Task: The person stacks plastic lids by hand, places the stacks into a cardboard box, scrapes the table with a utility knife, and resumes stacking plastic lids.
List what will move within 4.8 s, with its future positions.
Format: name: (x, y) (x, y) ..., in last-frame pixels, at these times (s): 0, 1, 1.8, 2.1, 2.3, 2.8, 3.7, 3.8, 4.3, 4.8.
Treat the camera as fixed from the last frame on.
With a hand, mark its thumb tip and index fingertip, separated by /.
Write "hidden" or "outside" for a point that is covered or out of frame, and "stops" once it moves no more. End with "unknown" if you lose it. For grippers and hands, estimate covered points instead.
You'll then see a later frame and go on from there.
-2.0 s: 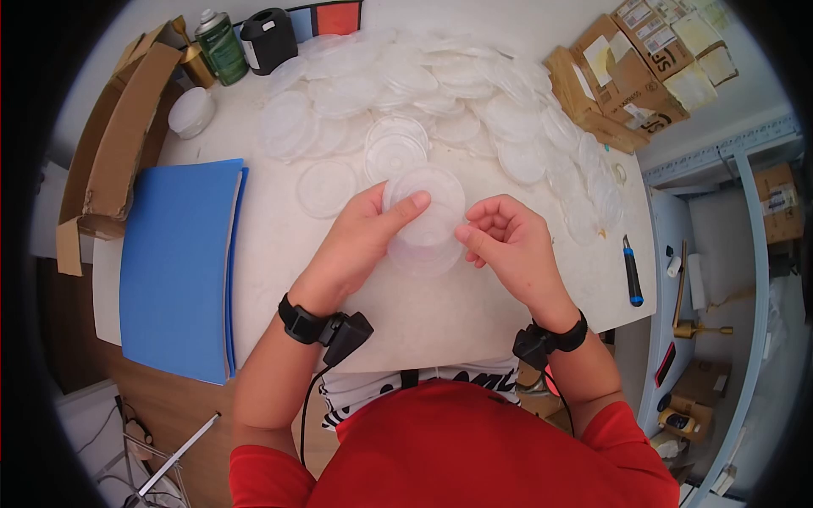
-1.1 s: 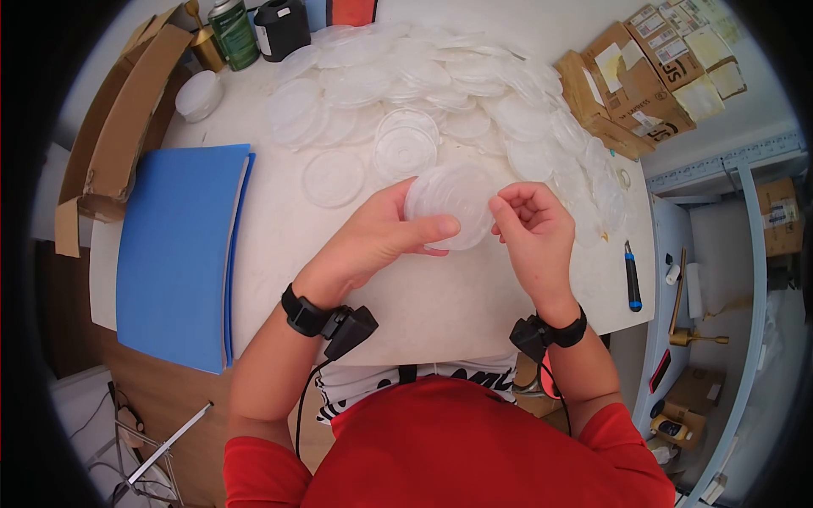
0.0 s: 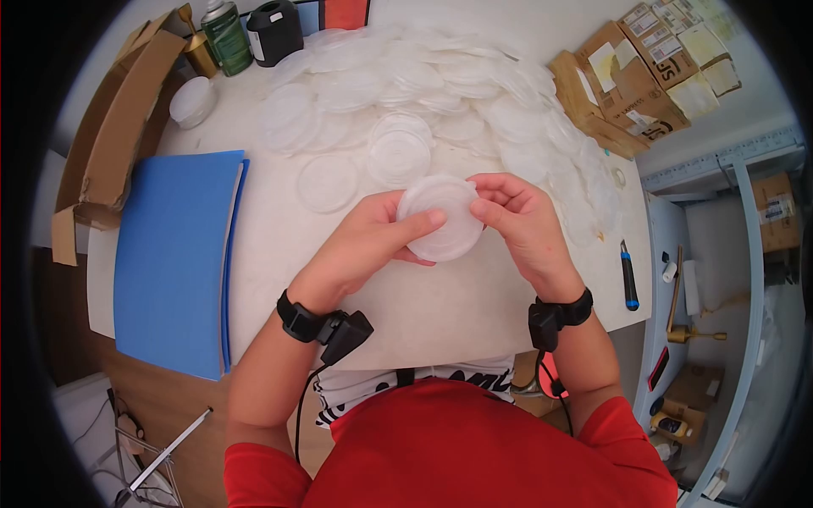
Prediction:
stack of translucent plastic lids: (440, 218) (309, 131) (386, 165) (401, 181) (400, 181) (416, 184) (429, 205) (431, 204) (427, 203) (376, 158)
clear plastic lid: (399, 156) (391, 159) (416, 159) (400, 182) (398, 181) hidden hidden hidden hidden hidden
left hand: (444, 211)/(451, 206) (291, 123)/(311, 114) (347, 127)/(390, 135) (352, 129)/(411, 148) (354, 130)/(412, 146) (406, 174)/(418, 162) (431, 212)/(436, 188) (433, 216)/(437, 187) (430, 209)/(433, 183) (377, 156)/(380, 141)
right hand: (472, 201)/(465, 183) (384, 191)/(397, 130) (429, 195)/(435, 114) (420, 216)/(408, 141) (420, 219)/(403, 145) (455, 156)/(457, 135) (461, 175)/(445, 165) (460, 174)/(446, 164) (461, 181)/(447, 164) (443, 157)/(445, 137)

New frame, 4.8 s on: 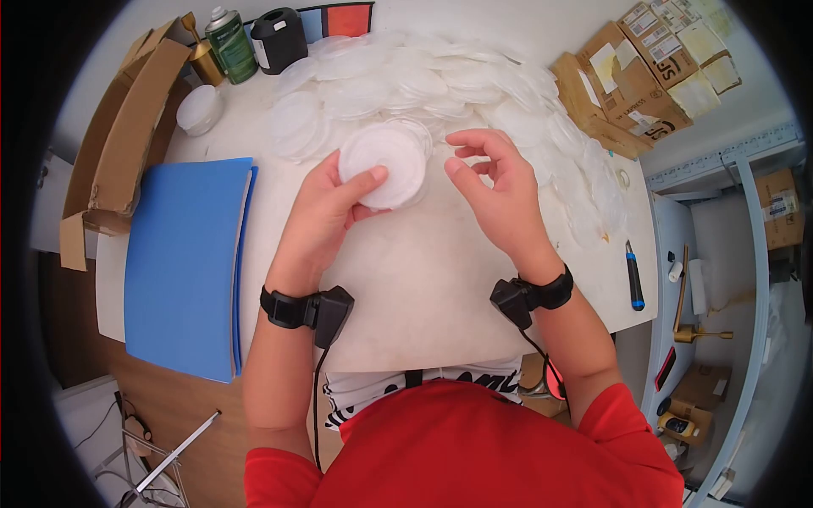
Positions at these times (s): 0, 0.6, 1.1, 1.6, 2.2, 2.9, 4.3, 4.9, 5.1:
stack of translucent plastic lids: (382, 165) (409, 190) (359, 154) (289, 134) (310, 138) (340, 147) (428, 197) stops
clear plastic lid: (406, 142) (406, 142) (406, 142) (400, 146) (410, 147) (461, 169) (428, 193) (431, 194) hidden
left hand: (383, 164)/(386, 148) (421, 199)/(417, 178) (366, 158)/(366, 139) (279, 130)/(291, 120) (300, 132)/(311, 123) (336, 140)/(342, 133) (436, 207)/(425, 176) (437, 213)/(429, 180) (432, 207)/(431, 180)
right hand: (447, 163)/(449, 143) (433, 197)/(413, 176) (449, 178)/(451, 154) (429, 158)/(443, 146) (438, 157)/(441, 142) (482, 176)/(482, 171) (467, 181)/(463, 171) (468, 178)/(465, 176) (470, 173)/(468, 170)

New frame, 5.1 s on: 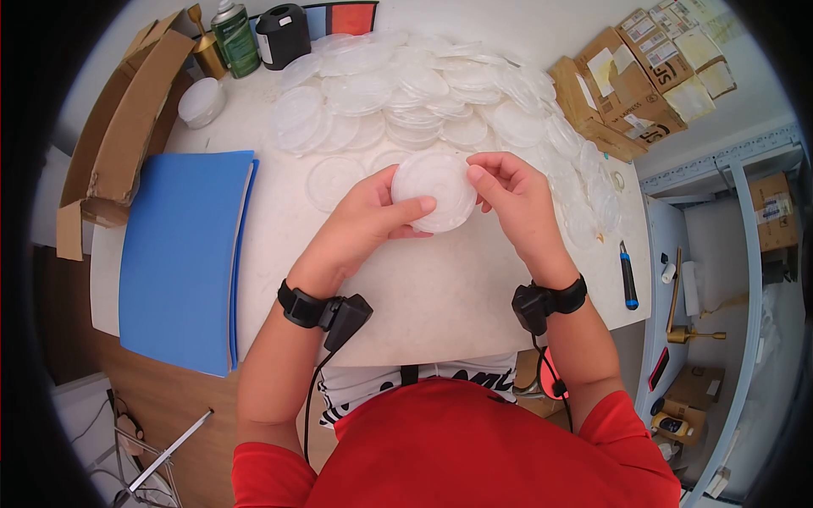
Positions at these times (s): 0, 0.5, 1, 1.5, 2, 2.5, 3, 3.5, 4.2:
stack of translucent plastic lids: (433, 192) (437, 201) (431, 199) (429, 199) (314, 130) (315, 131) (348, 143) (363, 152) (380, 161)
clear plastic lid: (395, 174) (395, 174) (395, 174) (395, 174) (395, 174) (397, 178) (433, 186) (413, 191) (405, 211)
left hand: (433, 201)/(431, 176) (429, 183)/(438, 181) (407, 162)/(427, 173) (420, 173)/(435, 180) (297, 122)/(316, 116) (299, 123)/(315, 116) (330, 130)/(349, 127) (346, 134)/(365, 132) (362, 139)/(381, 139)
right hand: (471, 169)/(468, 167) (473, 175)/(460, 163) (459, 195)/(452, 167) (456, 200)/(451, 168) (429, 197)/(433, 178) (412, 206)/(417, 201) (466, 177)/(459, 186) (440, 187)/(446, 181) (428, 186)/(435, 192)

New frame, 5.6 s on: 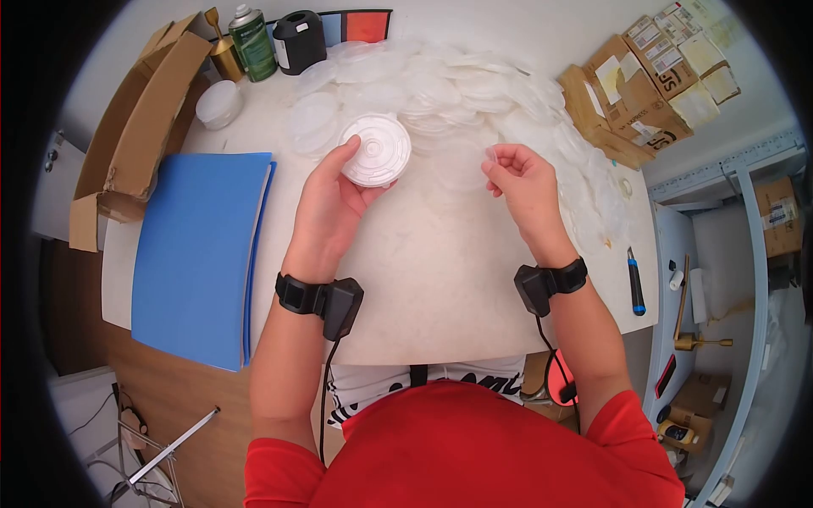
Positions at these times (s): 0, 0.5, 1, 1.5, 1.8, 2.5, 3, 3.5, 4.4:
stack of translucent plastic lids: (375, 150) (427, 182) (425, 178) (431, 188) (431, 189) (429, 191) (436, 188) (439, 190) (422, 176)
clear plastic lid: (464, 163) (433, 174) hidden hidden hidden hidden hidden hidden hidden
left hand: (353, 137)/(373, 134) (385, 144)/(432, 155) (416, 167)/(425, 157) (433, 186)/(429, 168) (434, 191)/(429, 171) (437, 191)/(428, 173) (429, 193)/(432, 169) (432, 202)/(436, 172) (422, 174)/(424, 160)
right hand: (481, 168)/(482, 158) (473, 180)/(470, 169) (479, 190)/(465, 178) (462, 187)/(447, 162) (451, 190)/(443, 163) (466, 198)/(460, 193) (453, 183)/(470, 142) (447, 184)/(459, 146) (454, 162)/(464, 140)

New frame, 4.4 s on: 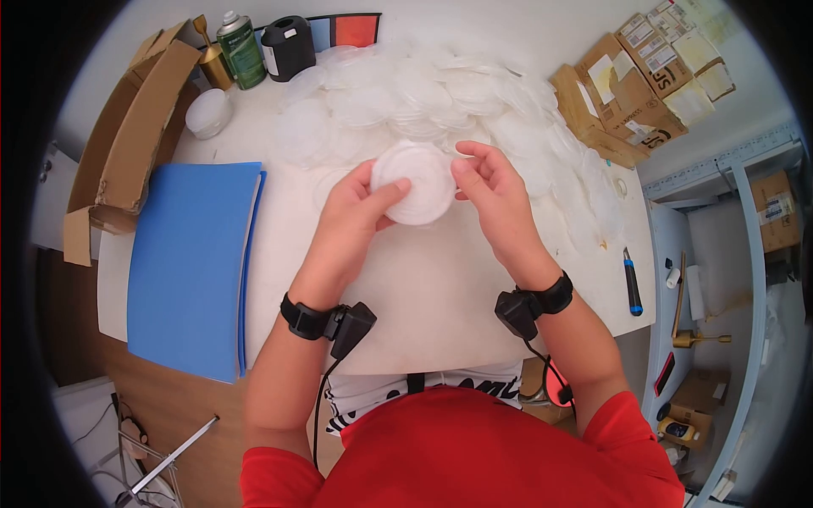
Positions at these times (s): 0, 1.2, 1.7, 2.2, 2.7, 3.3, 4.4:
stack of translucent plastic lids: (413, 183) (308, 137) (340, 146) (342, 146) (389, 169) (407, 178) (441, 192)
clear plastic lid: (342, 196) (400, 189) (449, 188) (436, 191) (439, 140) (410, 176) hidden
left hand: (412, 182)/(415, 166) (289, 137)/(305, 129) (321, 141)/(333, 137) (323, 142)/(336, 138) (361, 146)/(387, 149) (403, 175)/(410, 160) (439, 213)/(434, 176)
right hand: (445, 169)/(455, 145) (442, 172)/(443, 186) (476, 182)/(472, 192) (471, 181)/(469, 194) (454, 184)/(463, 179) (440, 212)/(444, 200) (464, 180)/(466, 150)

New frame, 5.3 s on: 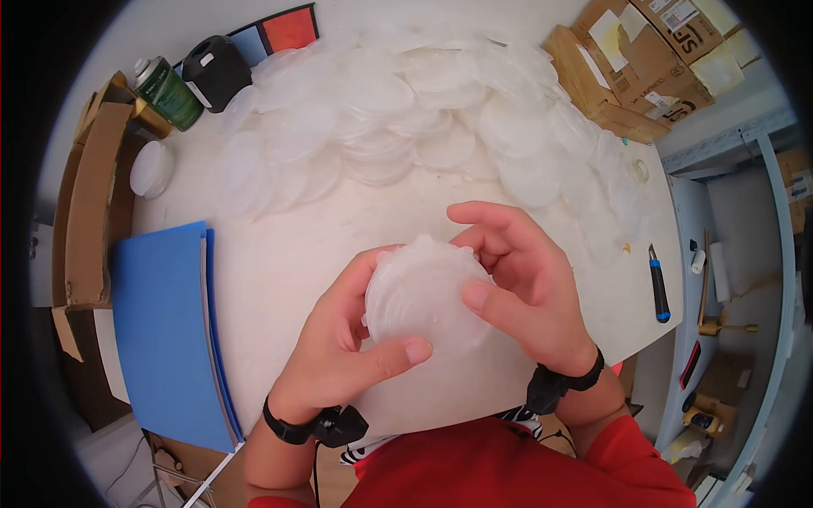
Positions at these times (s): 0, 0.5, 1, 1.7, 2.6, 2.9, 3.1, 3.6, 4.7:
stack of translucent plastic lids: (428, 302) (432, 301) (428, 284) (423, 282) (220, 181) (126, 165) (128, 154) (136, 155) (141, 163)
left hand: (429, 346)/(414, 250) (426, 340)/(413, 249) (420, 285)/(416, 245) (420, 290)/(416, 247) (205, 185)/(227, 168) (114, 167)/(124, 163) (116, 154)/(126, 153) (124, 156)/(130, 166) (135, 164)/(129, 181)
right hand: (464, 289)/(454, 210) (462, 291)/(457, 212) (453, 256)/(440, 215) (447, 253)/(437, 213) (461, 234)/(441, 208) (446, 261)/(429, 236) (438, 271)/(424, 246) (431, 288)/(419, 257) (426, 288)/(418, 261)

